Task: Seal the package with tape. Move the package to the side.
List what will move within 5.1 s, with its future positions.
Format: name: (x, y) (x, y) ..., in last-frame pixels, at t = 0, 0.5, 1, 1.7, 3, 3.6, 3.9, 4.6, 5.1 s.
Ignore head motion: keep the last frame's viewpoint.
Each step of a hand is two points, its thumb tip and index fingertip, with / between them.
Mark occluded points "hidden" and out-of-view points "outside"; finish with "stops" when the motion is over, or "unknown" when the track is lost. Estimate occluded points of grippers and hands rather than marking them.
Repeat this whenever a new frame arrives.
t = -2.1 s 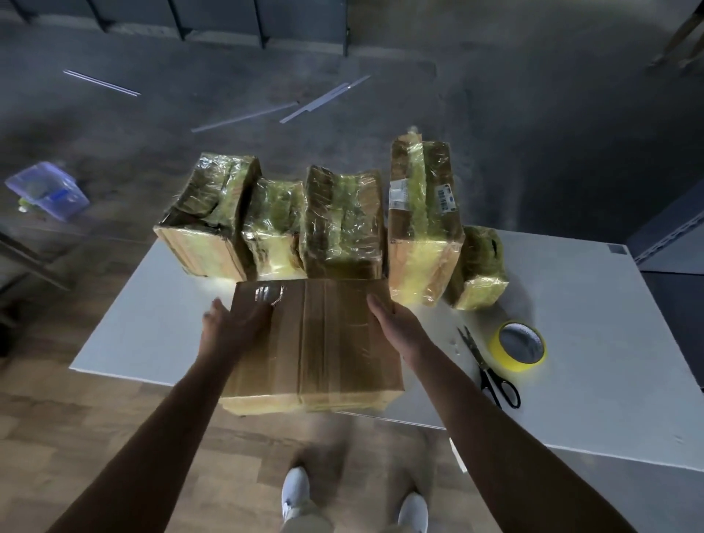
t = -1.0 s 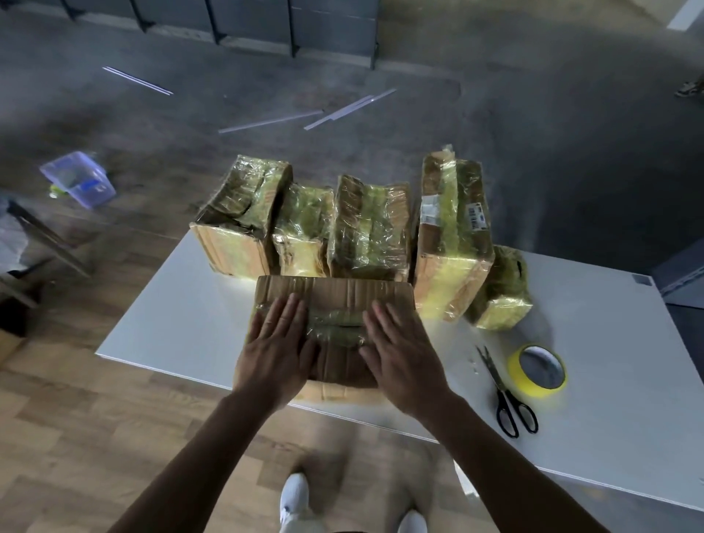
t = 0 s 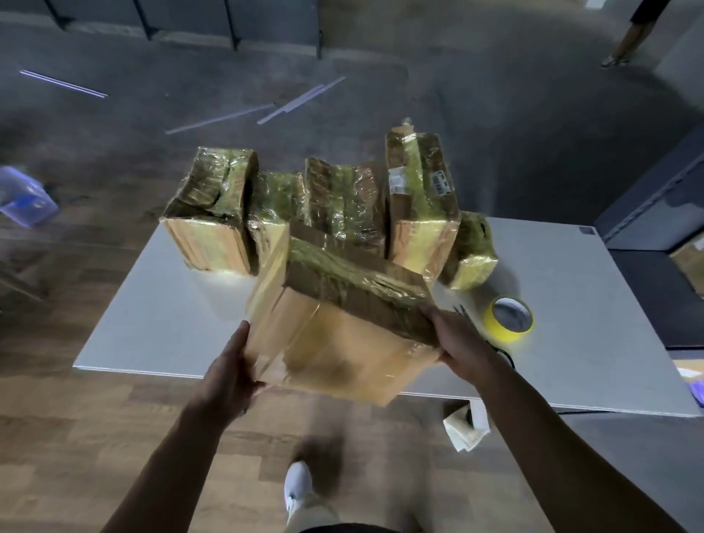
large brown cardboard box: (341, 316) (423, 353) (524, 316) (593, 220) (604, 247) stops
small tape-wrapped package: (471, 252) (471, 252) (471, 252) (471, 252) (471, 252) (474, 241) (495, 246) (488, 295) (427, 334)
left hand: (251, 320)/(276, 332) (376, 309)/(385, 340) (541, 349)/(507, 312) (593, 227)/(579, 233) (536, 231)/(516, 215) (481, 259)/(461, 247) (524, 235)/(467, 247) (504, 290)/(489, 307) (443, 327)/(432, 344)
right hand: (418, 301)/(409, 318) (496, 396)/(494, 339) (599, 343)/(564, 357) (672, 232)/(665, 242) (557, 226)/(553, 212) (485, 237)/(484, 252) (511, 244)/(512, 256) (509, 288)/(511, 304) (451, 318)/(454, 322)

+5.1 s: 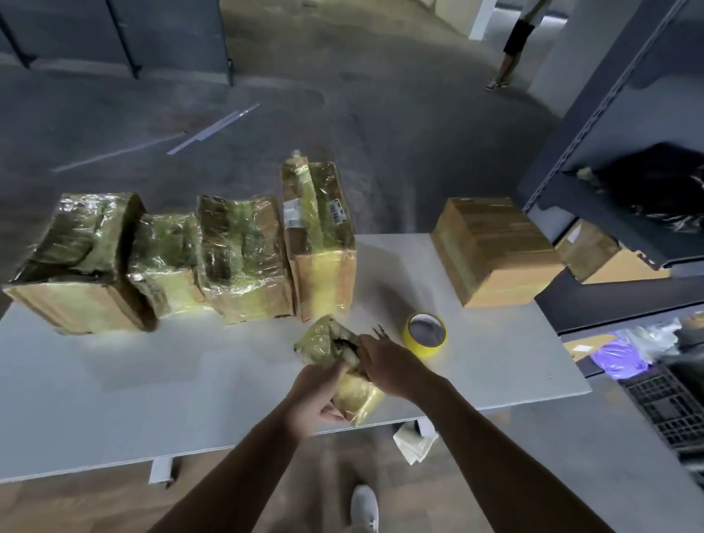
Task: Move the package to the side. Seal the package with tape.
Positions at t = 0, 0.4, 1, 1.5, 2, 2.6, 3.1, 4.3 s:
small tape-wrapped package: (339, 368) (328, 354) (329, 350) (320, 367) stops
yellow tape roll: (425, 334) (425, 334) (425, 334) (423, 334) (397, 323) (339, 309) (321, 314) (306, 316)
left hand: (352, 359)/(344, 379) (308, 356)/(303, 353) (338, 360)/(328, 324) (328, 371)/(318, 338) (330, 356)/(316, 335) (310, 327)/(321, 335) (279, 319)/(291, 316) (269, 318)/(266, 329)
right hand: (359, 349)/(364, 351) (332, 330)/(325, 325) (409, 313)/(401, 313) (434, 331)/(448, 325) (411, 328)/(416, 323) (356, 311)/(358, 281) (336, 323)/(339, 294) (302, 329)/(296, 299)

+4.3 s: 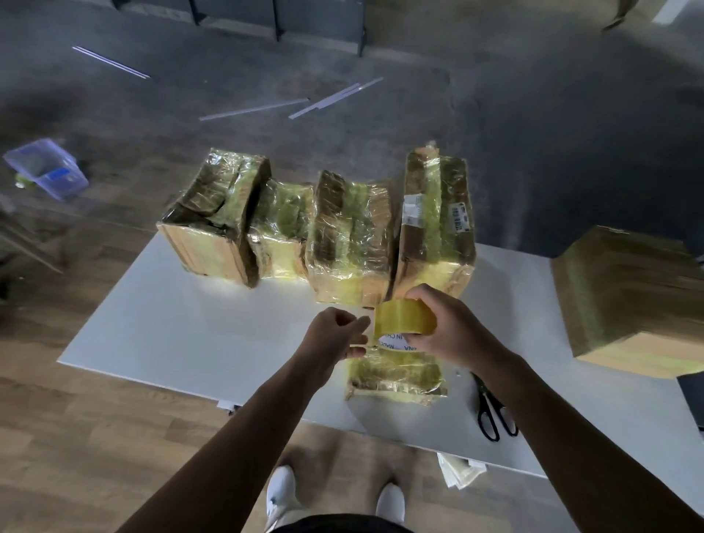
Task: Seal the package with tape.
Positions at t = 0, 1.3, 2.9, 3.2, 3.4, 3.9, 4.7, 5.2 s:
yellow tape roll: (404, 324) (397, 336) (394, 342) (400, 342) (406, 341) (438, 345) (457, 339) (468, 355)
left hand: (369, 316)/(361, 325) (321, 338)/(319, 348) (333, 335)/(339, 338) (358, 336)/(361, 340) (357, 332)/(361, 342) (361, 333)/(363, 326) (385, 401)/(379, 335) (383, 403)/(386, 347)
right hand: (400, 338)/(403, 307) (399, 336)/(382, 307) (391, 349)/(379, 315) (404, 354)/(391, 323) (406, 352)/(392, 312) (436, 350)/(416, 321) (447, 357)/(435, 320) (449, 363)/(443, 331)

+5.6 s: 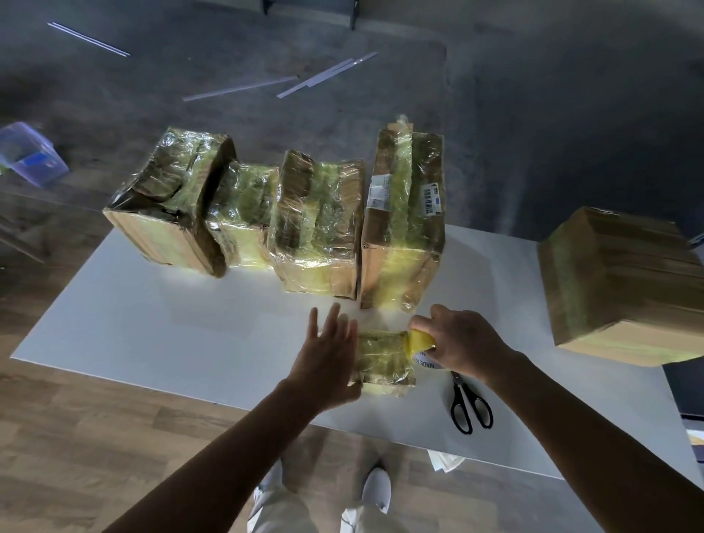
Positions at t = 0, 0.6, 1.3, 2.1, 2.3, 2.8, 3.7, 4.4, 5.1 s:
small tape-wrapped package: (368, 362) (362, 360) (347, 367) (346, 367) (346, 371) (348, 369) (301, 358) (302, 365) (295, 369)
yellow tape roll: (424, 347) (425, 350) (439, 345) (412, 365) (409, 364) (417, 355) (368, 350) (349, 354) (345, 345)
left hand: (364, 380)/(360, 315) (391, 388)/(389, 325) (369, 404)/(372, 344) (372, 404)/(384, 342) (393, 393)/(382, 343) (378, 398)/(375, 321) (292, 385)/(292, 329) (318, 387)/(327, 309) (278, 396)/(289, 327)
right hand: (413, 349)/(409, 318) (419, 359)/(411, 328) (438, 362)/(417, 318) (406, 366)/(396, 337) (407, 364)/(393, 333) (415, 362)/(395, 319) (365, 366)/(351, 333) (344, 365)/(330, 330) (345, 357)/(324, 313)

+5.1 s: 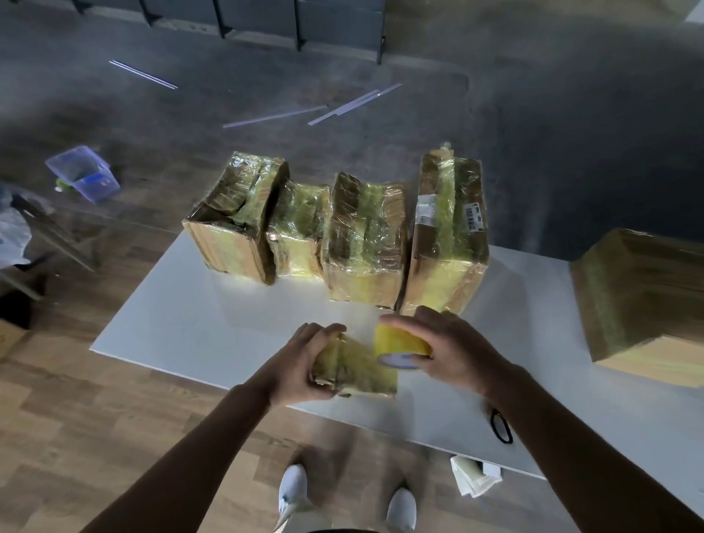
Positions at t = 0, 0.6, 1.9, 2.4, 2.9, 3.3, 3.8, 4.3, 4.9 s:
small tape-wrapped package: (352, 366) (330, 360) (316, 362) (318, 367) (307, 365) (313, 365) (333, 358) (320, 365) (303, 359)
yellow tape roll: (401, 344) (376, 355) (377, 352) (381, 364) (379, 369) (391, 358) (415, 353) (383, 358) (344, 359)
left hand: (336, 390)/(346, 328) (294, 377)/(301, 306) (284, 398)/(285, 321) (283, 393)/(288, 329) (340, 388)/(354, 335) (359, 390)/(360, 330) (334, 375)/(332, 315) (316, 389)/(322, 335) (296, 372)/(299, 318)
right hand: (401, 355)/(383, 314) (386, 379)/(368, 340) (373, 353)/(356, 323) (379, 359)/(362, 330) (376, 371)/(365, 348) (400, 366)/(377, 325) (418, 369)/(395, 328) (396, 370)/(369, 343) (347, 361)/(329, 330)

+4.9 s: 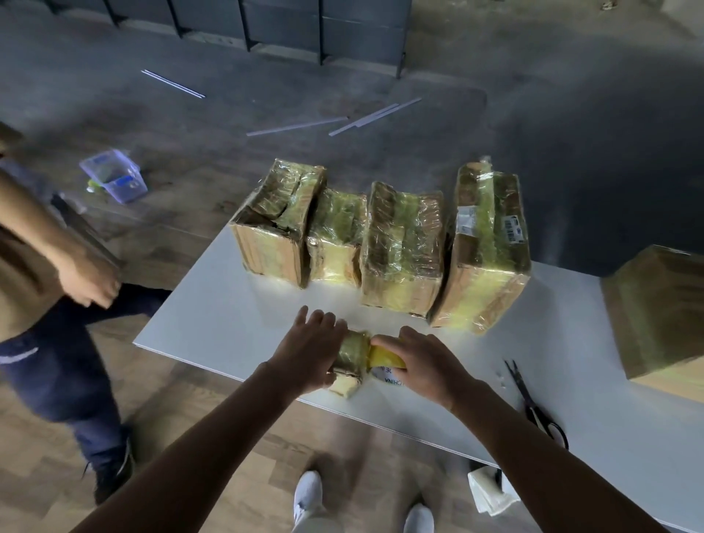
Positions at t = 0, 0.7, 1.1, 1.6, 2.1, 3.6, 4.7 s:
small tape-wrapped package: (345, 360) (361, 352) (345, 347) (354, 358) (348, 356) (336, 357) (354, 361)
yellow tape roll: (386, 363) (415, 348) (394, 339) (411, 347) (370, 342) (397, 362) (440, 386)
left hand: (338, 373)/(342, 321) (362, 371)/(359, 322) (338, 367)/(320, 324) (345, 382)/(323, 330) (343, 378)/(340, 296) (353, 395)/(366, 329) (379, 358)/(393, 334)
right hand: (389, 364)/(371, 334) (418, 360)/(408, 317) (393, 348)/(378, 308) (423, 365)/(390, 327) (363, 344)/(345, 307) (403, 378)/(384, 339) (457, 373)/(428, 352)

